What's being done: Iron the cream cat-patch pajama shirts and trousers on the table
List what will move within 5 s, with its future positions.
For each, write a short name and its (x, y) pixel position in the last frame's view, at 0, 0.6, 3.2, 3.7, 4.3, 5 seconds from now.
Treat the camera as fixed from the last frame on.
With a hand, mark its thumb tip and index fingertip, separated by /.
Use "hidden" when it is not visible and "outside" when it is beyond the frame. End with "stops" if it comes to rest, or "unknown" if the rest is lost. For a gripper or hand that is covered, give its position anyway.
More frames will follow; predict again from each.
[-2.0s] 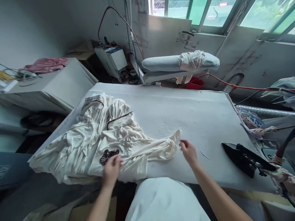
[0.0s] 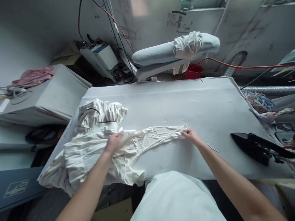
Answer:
cream cat-patch pajama shirt: (121, 150) (147, 151) (192, 135) (172, 116) (186, 94) (173, 122)
right hand: (181, 130)/(184, 134) (221, 147)/(221, 142) (279, 73)/(269, 70) unknown

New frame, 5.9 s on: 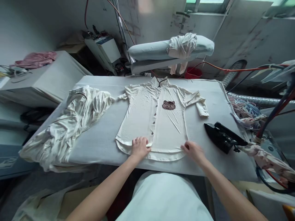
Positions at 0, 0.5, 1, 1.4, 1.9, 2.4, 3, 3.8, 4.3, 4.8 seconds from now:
cream cat-patch pajama shirt: (156, 120) (154, 119) (155, 119) (156, 119) (147, 114) (143, 115) (151, 120) (144, 151) (132, 143) (149, 143)
black steam iron: (222, 137) (197, 148) (201, 157) (145, 154) (127, 151) (153, 100) (198, 144) (224, 130) stops
left hand: (149, 147)/(148, 144) (147, 142)/(149, 145) (140, 152)/(141, 154) (114, 143)/(115, 142) (108, 136)/(110, 138) (106, 135)/(108, 142) (120, 130)/(119, 131) (110, 157)/(114, 150) (106, 129)/(101, 133) (158, 112)/(156, 116)
right hand: (182, 143)/(183, 147) (183, 146)/(189, 148) (187, 152)/(196, 158) (132, 153)/(139, 155) (111, 150)/(118, 150) (142, 93)/(146, 97) (187, 131)/(191, 137) (170, 161)/(171, 158) (138, 118)/(139, 116) (183, 134)/(186, 137)

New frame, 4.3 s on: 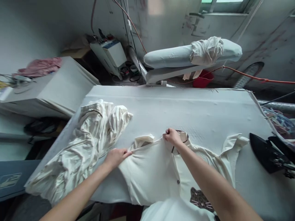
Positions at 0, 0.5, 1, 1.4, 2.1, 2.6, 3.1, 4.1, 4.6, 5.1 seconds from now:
cream cat-patch pajama shirt: (164, 172) (182, 171) (179, 171) (179, 179) (177, 182) (175, 175) (175, 174) (189, 177) (178, 178) (174, 174)
black steam iron: (270, 153) (270, 153) (270, 153) (270, 153) (270, 153) (270, 153) (270, 153) (215, 159) (191, 161) (185, 142)
left hand: (129, 152)/(124, 157) (187, 130)/(184, 134) (175, 131)/(173, 129) (155, 153)/(157, 150) (171, 152)/(172, 149) (166, 137)/(163, 144) (188, 137)/(184, 147) (192, 140)/(191, 139) (189, 137)/(189, 135) (165, 136)/(168, 135)
right hand: (165, 137)/(165, 135) (221, 159)/(225, 163) (204, 141)/(202, 135) (203, 156)/(199, 152) (185, 155)/(179, 146) (176, 142)/(177, 144) (184, 156)/(181, 155) (214, 154)/(218, 156) (187, 153)/(191, 156) (171, 147)/(178, 147)

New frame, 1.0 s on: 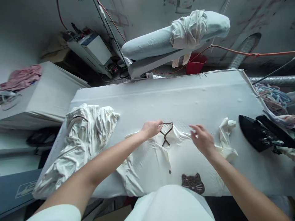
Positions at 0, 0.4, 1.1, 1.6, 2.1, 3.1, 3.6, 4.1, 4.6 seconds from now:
cream cat-patch pajama shirt: (168, 163) (169, 169) (167, 172) (164, 167) (163, 166) (179, 166) (169, 168) (164, 166) (155, 171)
black steam iron: (259, 132) (259, 132) (259, 132) (259, 132) (259, 132) (205, 146) (182, 151) (174, 134) (161, 144)
left hand: (163, 125)/(161, 123) (144, 149)/(146, 146) (161, 146)/(162, 142) (155, 132)/(152, 139) (175, 129)/(173, 139) (181, 131)/(179, 131) (178, 129)/(178, 127) (154, 131)/(156, 129) (135, 147)/(131, 149)
right hand: (191, 131)/(189, 125) (191, 145)/(188, 142) (174, 147)/(168, 139) (164, 135)/(166, 137) (171, 149)/(169, 148) (200, 142)/(205, 144) (174, 146)/(179, 147) (158, 142)/(166, 140) (149, 139)/(155, 142)

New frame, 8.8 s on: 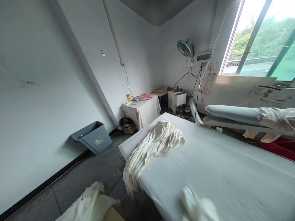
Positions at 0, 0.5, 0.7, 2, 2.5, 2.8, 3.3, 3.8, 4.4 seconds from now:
cream cat-patch pajama shirt: (161, 161) (197, 210) (191, 192) (191, 175) (192, 173) (191, 171) (190, 166) (199, 171) (185, 156)

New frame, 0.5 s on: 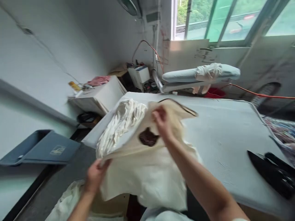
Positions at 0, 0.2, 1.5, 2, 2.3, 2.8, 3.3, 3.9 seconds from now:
cream cat-patch pajama shirt: (150, 153) (148, 146) (151, 136) (152, 135) (150, 133) (148, 131) (157, 131) (143, 125)
left hand: (114, 160)/(110, 166) (107, 160)/(105, 163) (183, 151)/(183, 152) unknown
right hand: (137, 142)/(147, 138) (164, 169)/(163, 171) (204, 155)/(206, 157) (201, 153)/(205, 160) unknown

